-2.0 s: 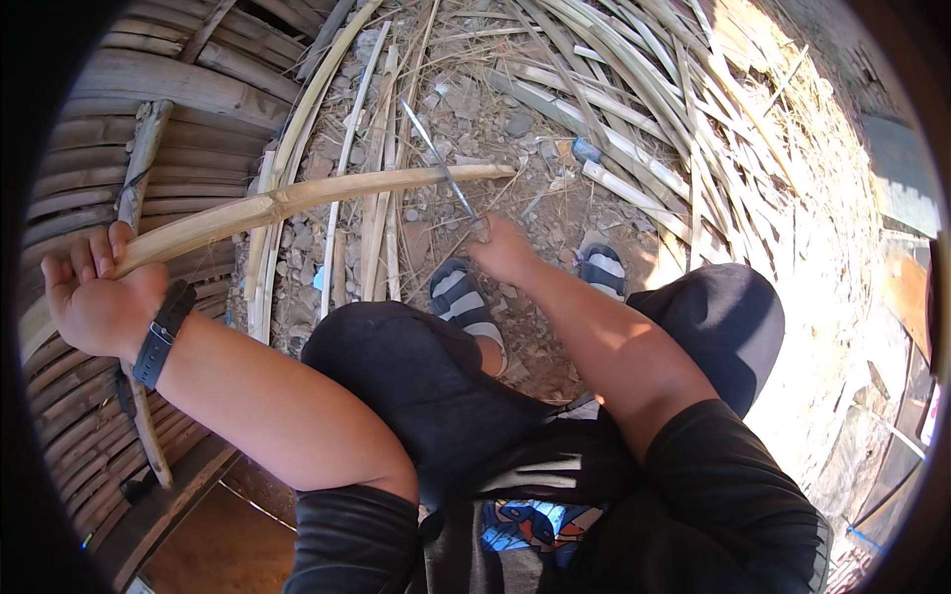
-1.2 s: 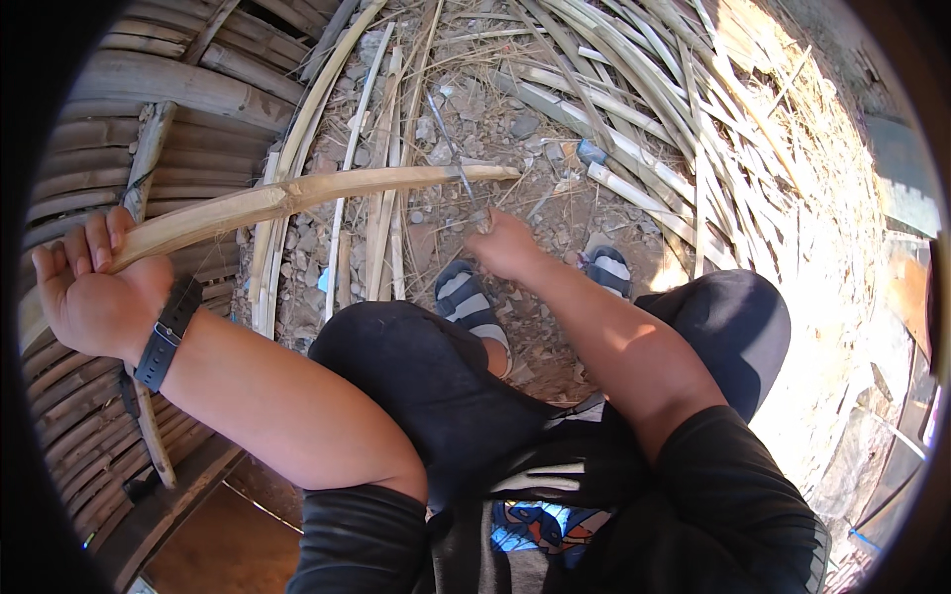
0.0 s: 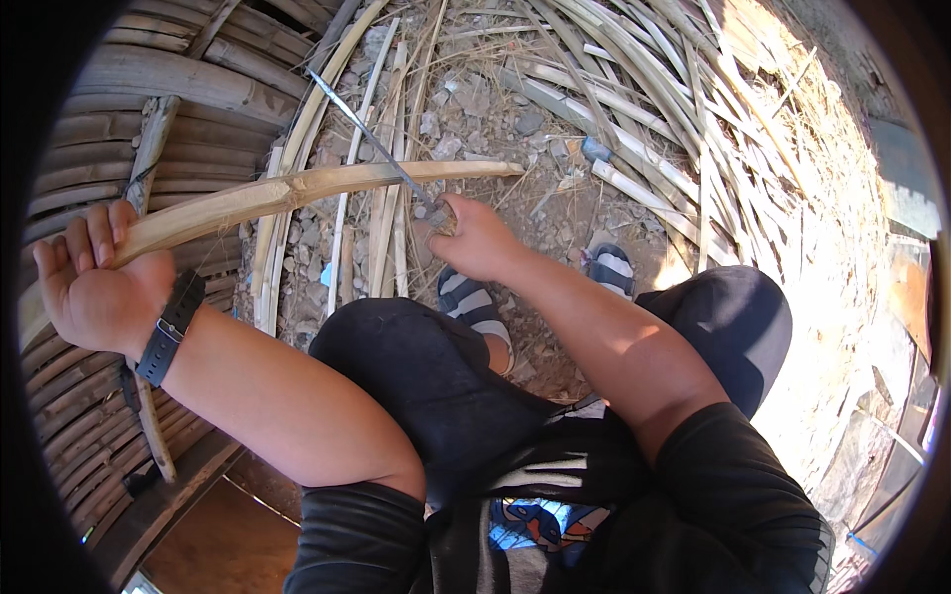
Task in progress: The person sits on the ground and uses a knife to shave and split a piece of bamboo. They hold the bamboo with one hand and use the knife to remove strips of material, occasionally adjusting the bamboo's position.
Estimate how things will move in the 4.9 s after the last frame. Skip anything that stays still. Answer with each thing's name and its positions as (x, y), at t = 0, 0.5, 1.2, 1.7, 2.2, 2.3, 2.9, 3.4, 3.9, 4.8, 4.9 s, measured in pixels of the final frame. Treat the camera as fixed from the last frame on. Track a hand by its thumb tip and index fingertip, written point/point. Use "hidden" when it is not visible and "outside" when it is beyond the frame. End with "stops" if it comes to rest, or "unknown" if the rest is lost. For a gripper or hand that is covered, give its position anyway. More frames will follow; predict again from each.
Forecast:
machete with dark blade: (389, 160) (425, 151) (379, 156) (399, 151) (392, 155) (410, 159) (456, 165) (468, 172) (429, 158) (381, 182) (427, 174)
right hand: (436, 232)/(444, 204) (448, 232)/(459, 217) (435, 238)/(438, 199) (438, 234)/(447, 213) (433, 243)/(441, 215) (453, 244)/(461, 218) (475, 233)/(485, 216) (476, 243)/(492, 224) (462, 246)/(469, 220) (457, 256)/(463, 228) (476, 253)/(483, 230)

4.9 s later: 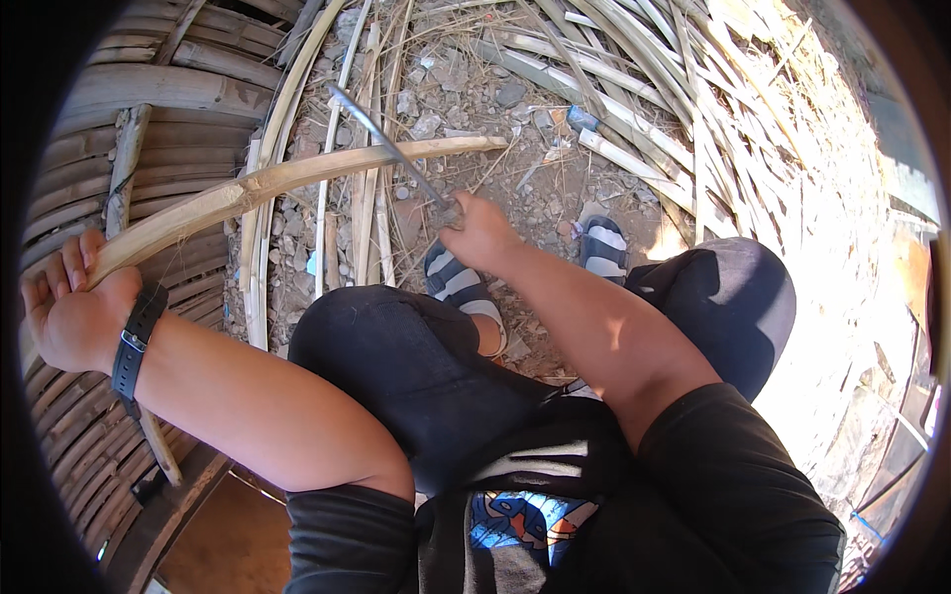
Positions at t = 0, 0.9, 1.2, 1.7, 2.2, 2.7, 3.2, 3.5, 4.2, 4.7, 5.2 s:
machete with dark blade: (400, 157) (375, 214) (375, 215) (354, 207) (326, 191) (332, 185) (329, 173) (321, 175) (309, 177) (311, 153) (416, 124)
thick tan bamboo slat: (244, 190) (249, 204) (248, 199) (248, 201) (247, 205) (247, 200) (242, 201) (241, 200) (250, 198) (258, 178) (275, 128)
left hand: (42, 282)/(55, 300) (59, 287)/(75, 291) (55, 281)/(70, 286) (53, 284)/(70, 288) (56, 289)/(71, 293) (51, 282)/(67, 288) (43, 283)/(63, 296) (39, 282)/(59, 292) (44, 287)/(60, 293) (43, 264)/(47, 248) unknown
right hand: (455, 234)/(462, 210) (435, 262)/(436, 238) (434, 269)/(435, 245) (422, 265)/(421, 238) (401, 261)/(401, 230) (404, 259)/(401, 229) (407, 241)/(404, 208) (405, 242)/(404, 202) (384, 244)/(387, 202) (412, 213)/(411, 178) (500, 158)/(495, 144)

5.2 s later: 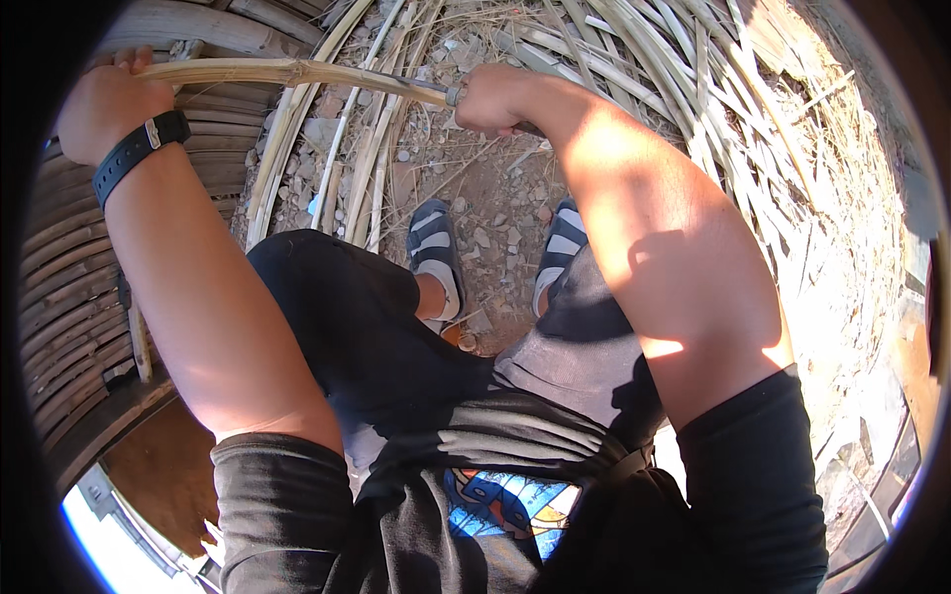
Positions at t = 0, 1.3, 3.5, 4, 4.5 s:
machete with dark blade: (409, 85) (370, 97) hidden hidden hidden
thick tan bamboo slat: (294, 71) (297, 91) hidden hidden hidden
left hand: (85, 124)/(91, 106) (108, 103)/(115, 89) unknown
right hand: (474, 123)/(478, 113) (398, 175)/(416, 152) (418, 175)/(428, 162) (429, 175)/(438, 165) (438, 176)/(445, 168)

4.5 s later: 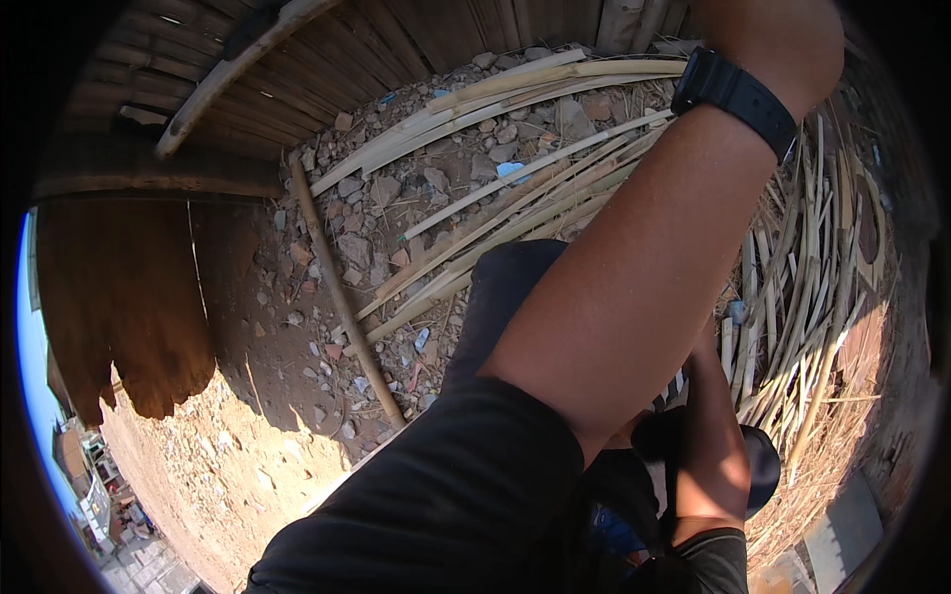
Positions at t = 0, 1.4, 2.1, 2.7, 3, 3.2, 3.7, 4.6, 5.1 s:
machete with dark blade: hidden (691, 211) (697, 234) (674, 180) (692, 238) (688, 184) (691, 203) (689, 272) (885, 349)
thick tan bamboo slat: hidden (833, 208) (875, 255) (848, 240) (858, 253) (874, 269) (872, 275) (857, 265) (916, 353)
right hand: (667, 293)/(672, 289) (654, 288)/(657, 277) (659, 287)/(662, 275) (646, 280)/(658, 256) (657, 290)/(659, 279) (659, 282)/(661, 261) (660, 286)/(661, 270) (654, 304)/(654, 303) (846, 351)/(848, 351)

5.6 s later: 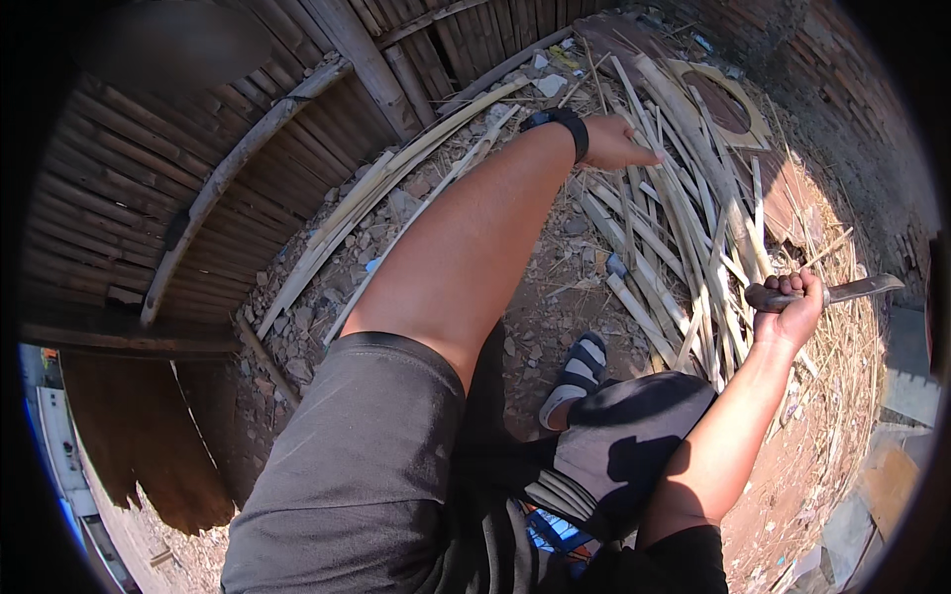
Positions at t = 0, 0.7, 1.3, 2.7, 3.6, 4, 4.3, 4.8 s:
machete with dark blade: (832, 293) (817, 258) (773, 244) (769, 259) (758, 254) (762, 266) (771, 273) (762, 266)
pale flat bamboo strip: hidden (406, 281) (406, 281) (357, 292) (317, 264) (343, 283) (371, 300) (374, 288)
greenish bamboo strip: (445, 238) (445, 238) (445, 238) (365, 276) (366, 252) stops
left hand: (649, 149)/(610, 122) (378, 369)/(359, 356) (373, 387)/(339, 367) (301, 362)/(294, 356) (292, 350)/(285, 341) (321, 352)/(309, 345) (335, 356)/(324, 348) (333, 351)/(323, 344)
right hand: (806, 266)/(802, 282) (793, 262)/(789, 272) (754, 243)/(757, 256) (755, 260)/(759, 266) (744, 256)/(747, 267) (747, 273)/(751, 283) (754, 276)/(758, 288) (751, 270)/(754, 281)

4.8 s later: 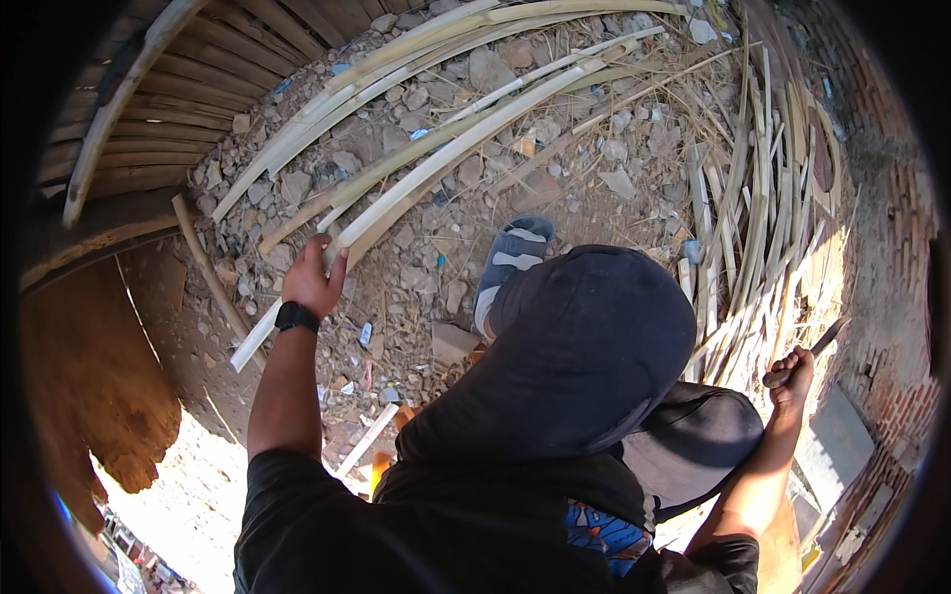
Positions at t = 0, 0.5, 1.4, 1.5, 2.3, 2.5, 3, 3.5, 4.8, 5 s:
machete with dark blade: (810, 353) (812, 355) (813, 350) (814, 350) (812, 347) (813, 344) (810, 349) (812, 345) (759, 216) (745, 225)
pale flat bamboo strip: (423, 175) (426, 173) (372, 215) (370, 214) (398, 240) (391, 245) (334, 215) (286, 174) (498, 210) (553, 232)
left hand: (343, 253)/(326, 239) (346, 253)/(331, 239) (256, 303)/(243, 283) (255, 300)/(242, 280) (284, 306)/(275, 298) (287, 314)/(273, 299) (237, 304)/(220, 285) (182, 288)/(164, 268) (546, 283)/(522, 228) (641, 314)/(632, 270)
right hand: (800, 348)/(799, 359) (802, 348)/(801, 360) (801, 340)/(799, 353) (801, 341)/(800, 354) (802, 340)/(800, 355) (801, 337)/(800, 354) (799, 339)/(798, 353) (798, 336)/(799, 348) (732, 279)/(718, 258) (720, 284)/(701, 255)

